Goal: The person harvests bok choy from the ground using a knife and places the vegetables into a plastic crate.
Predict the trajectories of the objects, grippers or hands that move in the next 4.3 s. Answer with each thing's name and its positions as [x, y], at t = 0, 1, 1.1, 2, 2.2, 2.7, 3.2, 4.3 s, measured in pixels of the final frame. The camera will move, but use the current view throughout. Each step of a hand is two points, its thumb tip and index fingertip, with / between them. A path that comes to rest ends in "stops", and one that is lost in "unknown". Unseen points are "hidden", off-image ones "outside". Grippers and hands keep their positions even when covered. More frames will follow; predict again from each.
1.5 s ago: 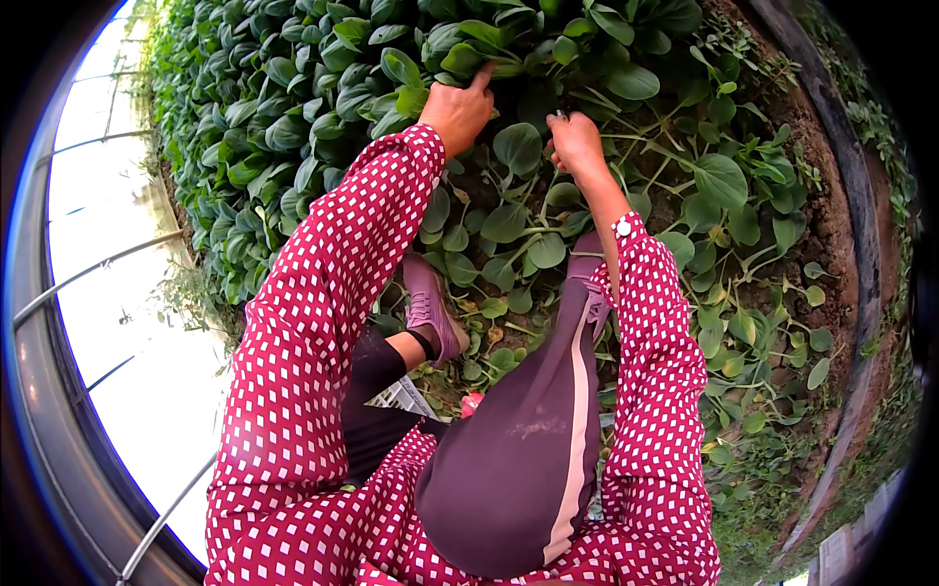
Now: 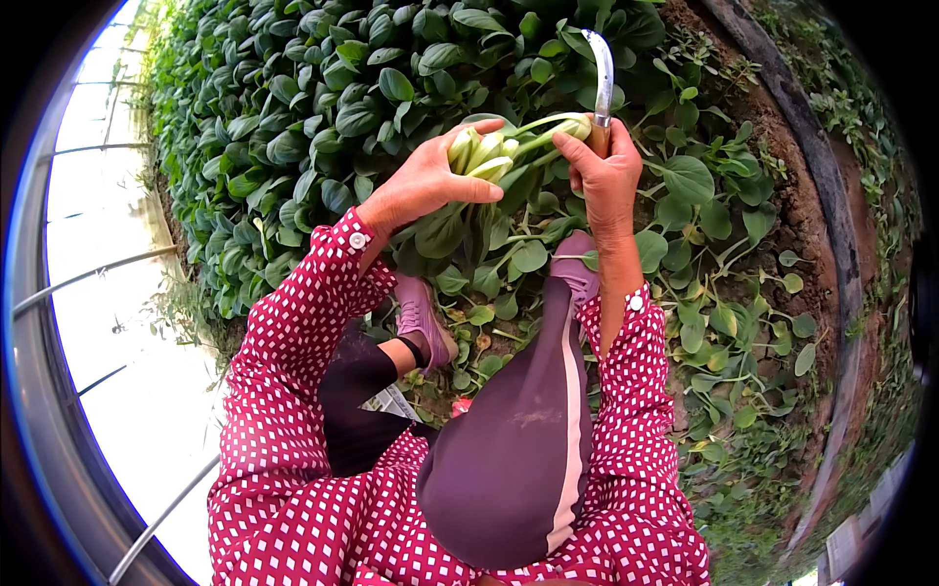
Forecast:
curved knife with wooden handle: [603, 97] [598, 129] [581, 116] [574, 103] [578, 108] [569, 98] [565, 104] hidden
bunch of bok choy: [472, 168] [472, 64] [449, 65] [440, 52] [434, 56] [438, 54] [449, 38] [444, 47]
left hand: [500, 192]/[502, 130] [513, 96]/[530, 82] [501, 94]/[518, 77] [482, 73]/[511, 59] [473, 81]/[507, 66] [481, 77]/[501, 65] [499, 66]/[515, 56] [486, 79]/[497, 63]
right hand: [559, 136]/[576, 126] [586, 137]/[580, 148] [570, 122]/[567, 134] [562, 109]/[560, 121] [570, 114]/[564, 122] [564, 101]/[561, 108] [555, 110]/[557, 119] [569, 92]/[567, 102]

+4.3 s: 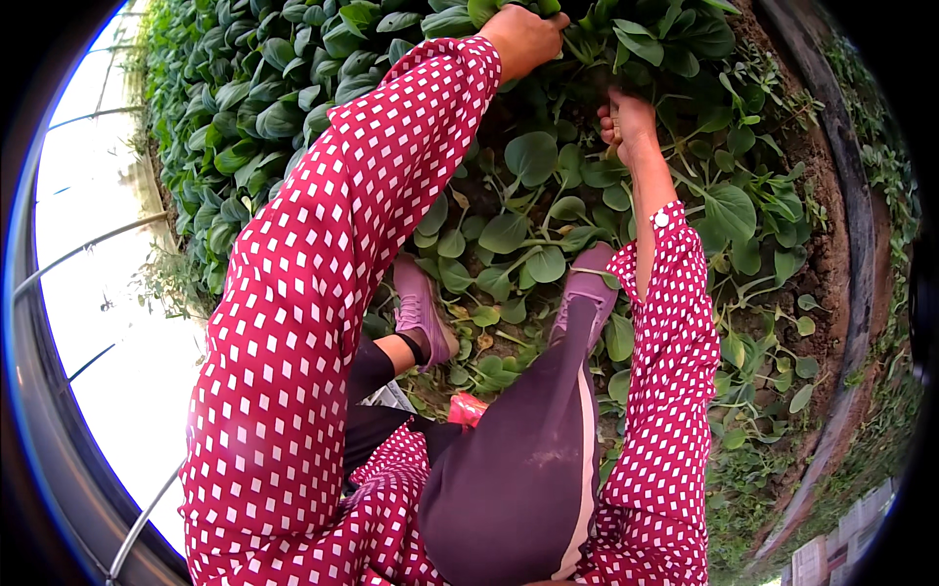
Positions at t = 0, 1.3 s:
bunch of bok choy: [472, 18] [387, 318]
single bok choy plant: [634, 44] [464, 145]
left hand: [518, 60]/[533, 44] [416, 342]/[392, 252]
right hand: [610, 86]/[606, 97] [470, 157]/[502, 83]

